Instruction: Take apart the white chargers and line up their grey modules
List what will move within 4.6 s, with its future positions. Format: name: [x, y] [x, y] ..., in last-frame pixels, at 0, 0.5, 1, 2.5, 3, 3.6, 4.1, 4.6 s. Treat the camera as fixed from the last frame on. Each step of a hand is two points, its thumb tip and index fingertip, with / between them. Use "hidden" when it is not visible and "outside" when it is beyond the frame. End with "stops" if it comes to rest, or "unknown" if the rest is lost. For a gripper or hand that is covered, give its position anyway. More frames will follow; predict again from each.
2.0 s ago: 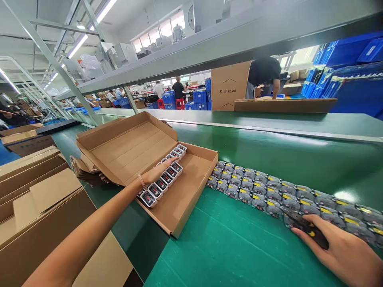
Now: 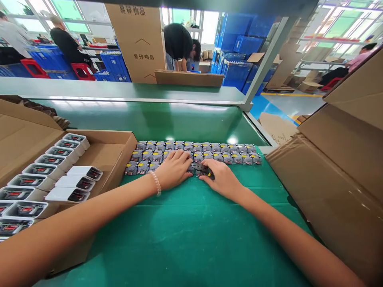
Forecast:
black and yellow pliers: [202, 169] [201, 167] [197, 175] [200, 174] [199, 173] [202, 175] [217, 168] [233, 161]
left hand: [192, 176]/[192, 163] [191, 176]/[191, 162] [198, 138]/[199, 141] [200, 146]/[203, 142] [186, 174]/[203, 142] [187, 172]/[203, 143] [199, 155]/[201, 138] [167, 138]/[170, 136]
right hand: [201, 176]/[201, 166] [199, 174]/[200, 164] [202, 168]/[198, 171] [204, 171]/[199, 169] [204, 172]/[198, 169] [206, 172]/[203, 173] [211, 165]/[211, 164] [224, 158]/[222, 165]

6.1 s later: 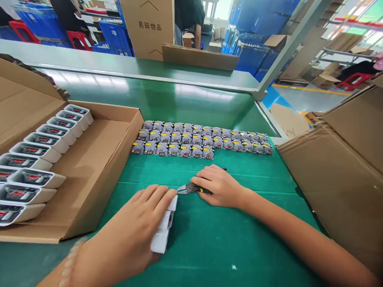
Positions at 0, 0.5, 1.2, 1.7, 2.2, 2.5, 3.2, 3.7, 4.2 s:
black and yellow pliers: [196, 189] [191, 187] [250, 168] [227, 159] [230, 154] [224, 153] [193, 210] [189, 206] [198, 206]
bunch of three white chargers: [164, 223] [165, 209] [164, 203] [167, 218] [168, 220] [166, 219] [164, 214] [166, 213] [173, 218]
grey module with yellow tape: hidden hidden [222, 166] [224, 162] [224, 158] [219, 154] stops
left hand: [156, 234]/[177, 197] [163, 220]/[174, 188] [171, 216]/[171, 180] [152, 231]/[179, 193] [151, 235]/[179, 192] [148, 235]/[181, 192] [156, 228]/[180, 191] [163, 223]/[183, 188] [163, 233]/[180, 207]
right hand: [200, 190]/[193, 184] [189, 194]/[192, 183] [253, 172]/[252, 174] [229, 169]/[226, 158] [223, 164]/[226, 154] [220, 160]/[222, 152] [198, 207]/[196, 207] [195, 201]/[196, 204] [206, 203]/[205, 204]

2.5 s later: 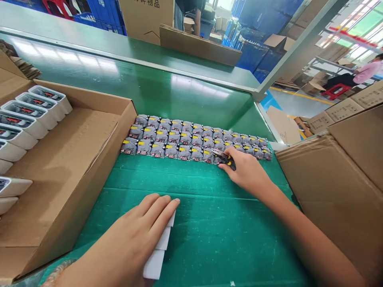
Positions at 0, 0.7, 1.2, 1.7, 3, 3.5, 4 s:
black and yellow pliers: [226, 158] [191, 223] [188, 219] [198, 220] [240, 161] [236, 160] [191, 230]
bunch of three white chargers: [162, 238] [159, 231] [161, 231] [168, 235] hidden hidden [157, 227]
left hand: [138, 256]/[179, 205] [149, 249]/[179, 204] [157, 242]/[182, 200] [157, 252]/[178, 220] unknown
right hand: [221, 165]/[223, 157] [197, 221]/[195, 219] [195, 214]/[194, 216] [207, 217]/[205, 216] [235, 171]/[243, 165] [234, 166]/[241, 163] [193, 224]/[188, 218]

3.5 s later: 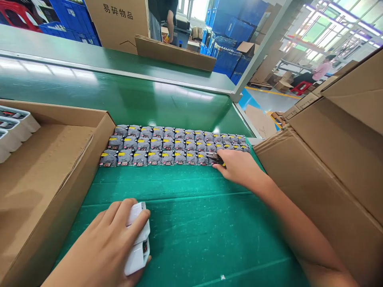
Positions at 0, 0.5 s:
black and yellow pliers: [218, 159] [179, 235]
right hand: [217, 165]/[223, 162] [180, 228]/[176, 223]

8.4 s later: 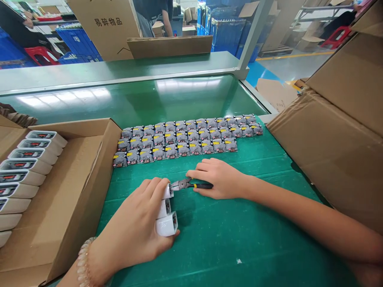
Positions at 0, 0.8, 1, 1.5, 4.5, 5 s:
black and yellow pliers: [191, 184] [205, 202] [211, 221] [266, 197] [269, 156] [248, 140]
bunch of three white chargers: [166, 209] [169, 236] [175, 249] [179, 246] hidden hidden
grey module with yellow tape: hidden hidden hidden hidden [253, 154] [241, 142]
left hand: [175, 225]/[175, 188] [166, 252]/[175, 203] [158, 251]/[180, 222] [168, 252]/[185, 215] unknown
right hand: [196, 191]/[189, 178] [218, 207]/[205, 198] [229, 227]/[216, 215] [270, 206]/[254, 188] [265, 161]/[262, 156] [245, 146]/[251, 143]

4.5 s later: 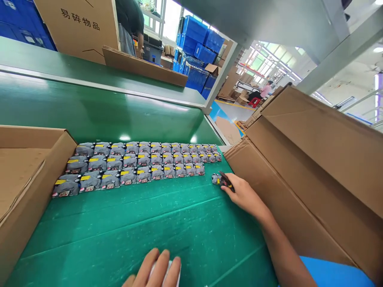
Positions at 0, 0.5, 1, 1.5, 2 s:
black and yellow pliers: [226, 181] [212, 167] [214, 173] [216, 182] [213, 189]
bunch of three white chargers: hidden hidden outside [160, 283] [162, 279]
grey module with yellow tape: [216, 179] [207, 168] [206, 170] [207, 173] [207, 173]
right hand: [224, 185]/[221, 180] [210, 172]/[214, 169] [210, 176]/[211, 171] [211, 187]/[214, 185] [208, 190]/[210, 189]

